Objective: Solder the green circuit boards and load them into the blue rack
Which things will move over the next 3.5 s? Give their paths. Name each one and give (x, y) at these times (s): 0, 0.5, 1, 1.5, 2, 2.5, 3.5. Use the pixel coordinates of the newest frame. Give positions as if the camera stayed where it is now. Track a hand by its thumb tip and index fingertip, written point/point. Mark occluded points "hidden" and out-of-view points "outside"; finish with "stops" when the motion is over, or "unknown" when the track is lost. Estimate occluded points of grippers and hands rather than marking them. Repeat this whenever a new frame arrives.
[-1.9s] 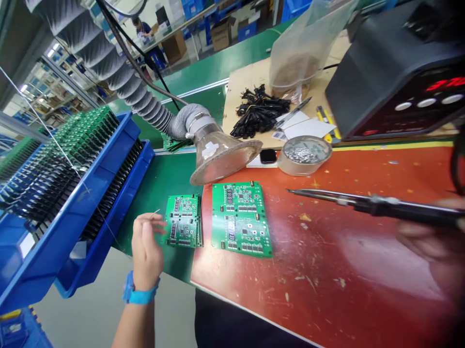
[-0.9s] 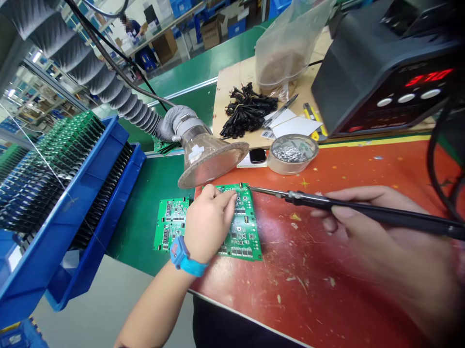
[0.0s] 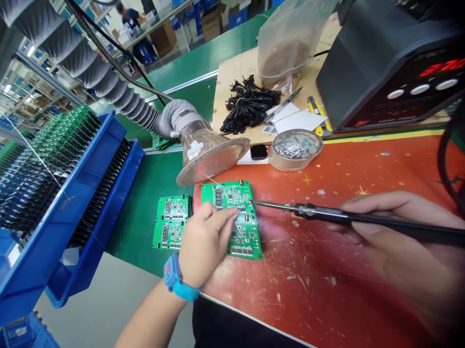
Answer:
black soldering iron: (356, 218) (355, 218) (353, 221) (354, 217) (352, 218) (353, 221) (355, 236)
short piece of solder wire: (240, 210) (241, 207) hidden hidden hidden hidden (239, 236)
left hand: (232, 216)/(236, 209) (234, 214)/(236, 206) (237, 215)/(238, 208) (231, 209)/(229, 211) (212, 219)/(220, 205) (227, 224)/(226, 227) (232, 242)/(232, 247)
right hand: (339, 218)/(347, 212) (336, 218)/(346, 213) (342, 220)/(349, 215) (346, 217)/(358, 212) (343, 217)/(353, 213) (342, 219)/(350, 215) (356, 233)/(356, 230)

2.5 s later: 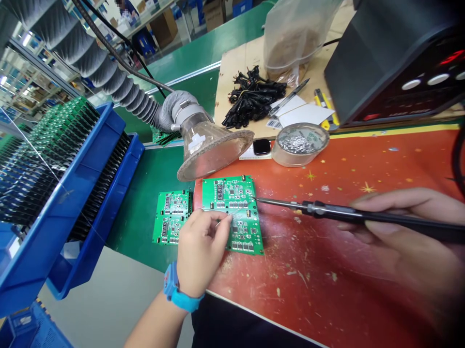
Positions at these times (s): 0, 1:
black soldering iron: (359, 217) (361, 232)
left hand: (227, 220)/(227, 222) (232, 237)/(233, 243)
right hand: (348, 215)/(356, 211) (362, 229)/(362, 226)

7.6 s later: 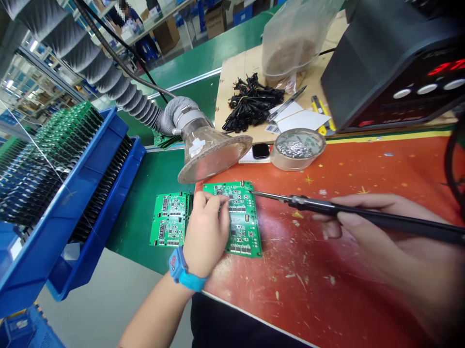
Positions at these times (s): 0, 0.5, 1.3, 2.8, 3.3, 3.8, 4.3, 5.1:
black soldering iron: (356, 214) (353, 215) (357, 220) (355, 220) (357, 233) (359, 232) (356, 235) (354, 241)
short piece of solder wire: hidden hidden hidden hidden hidden hidden (242, 242) (247, 249)
left hand: (226, 205)/(229, 200) (204, 217)/(202, 221) (232, 209)/(230, 216) (223, 226)/(233, 211) (229, 249)/(236, 235) (231, 252)/(238, 238) (235, 252)/(238, 243) (239, 258)/(242, 249)
right hand: (333, 212)/(336, 205) (328, 213)/(331, 204) (331, 218)/(336, 212) (346, 218)/(355, 214) (347, 230)/(353, 225) (352, 229)/(356, 226) (353, 229)/(353, 226) (358, 236)/(351, 234)

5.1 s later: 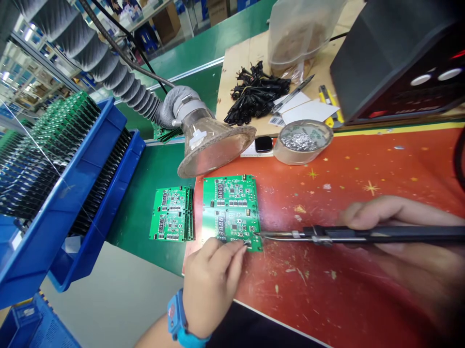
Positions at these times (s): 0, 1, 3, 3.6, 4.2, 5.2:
black soldering iron: (360, 236) (362, 239) (337, 220) (333, 246) hidden (353, 210)
short piece of solder wire: (247, 244) hidden hidden (294, 250) (182, 245) (204, 207)
left hand: (239, 252)/(242, 243) (246, 252)/(250, 243) (189, 250)/(192, 257) (298, 262)/(314, 271) (176, 256)/(182, 250) (195, 220)/(197, 213)
right hand: (365, 231)/(356, 229) (367, 235)/(360, 235) (315, 229)/(312, 210) (311, 235)/(297, 222) unknown

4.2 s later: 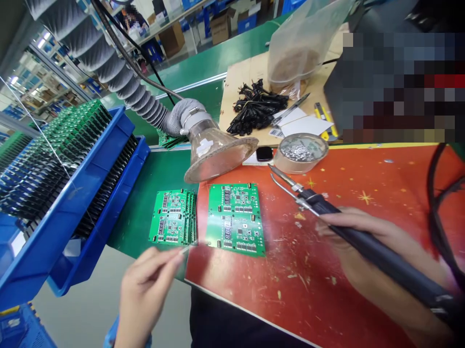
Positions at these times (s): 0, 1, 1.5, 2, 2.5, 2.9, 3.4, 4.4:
short piece of solder wire: (189, 247) (210, 211) (210, 214) (207, 230) (211, 224) (214, 226) (215, 228) (214, 246)
left hand: (183, 258)/(188, 252) (200, 224)/(203, 217) (202, 225)/(204, 219) (198, 241)/(201, 232) (203, 236)/(206, 227) (206, 235)/(208, 227) (207, 237)/(211, 229) (204, 256)/(210, 245)

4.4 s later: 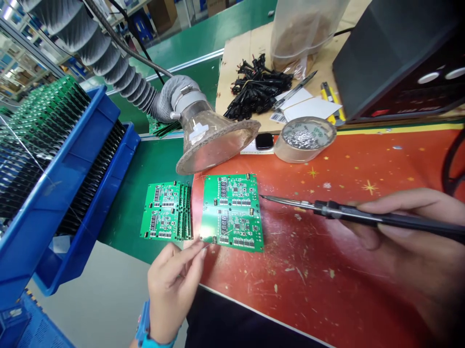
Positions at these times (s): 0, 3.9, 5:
black soldering iron: (362, 216) (364, 240) (365, 240)
short piece of solder wire: (208, 244) (200, 238) hidden
left hand: (197, 254)/(203, 243) (194, 250)/(199, 239) (233, 251)/(216, 253)
right hand: (357, 217)/(364, 211) (357, 239)/(365, 241) (358, 233)/(365, 233)

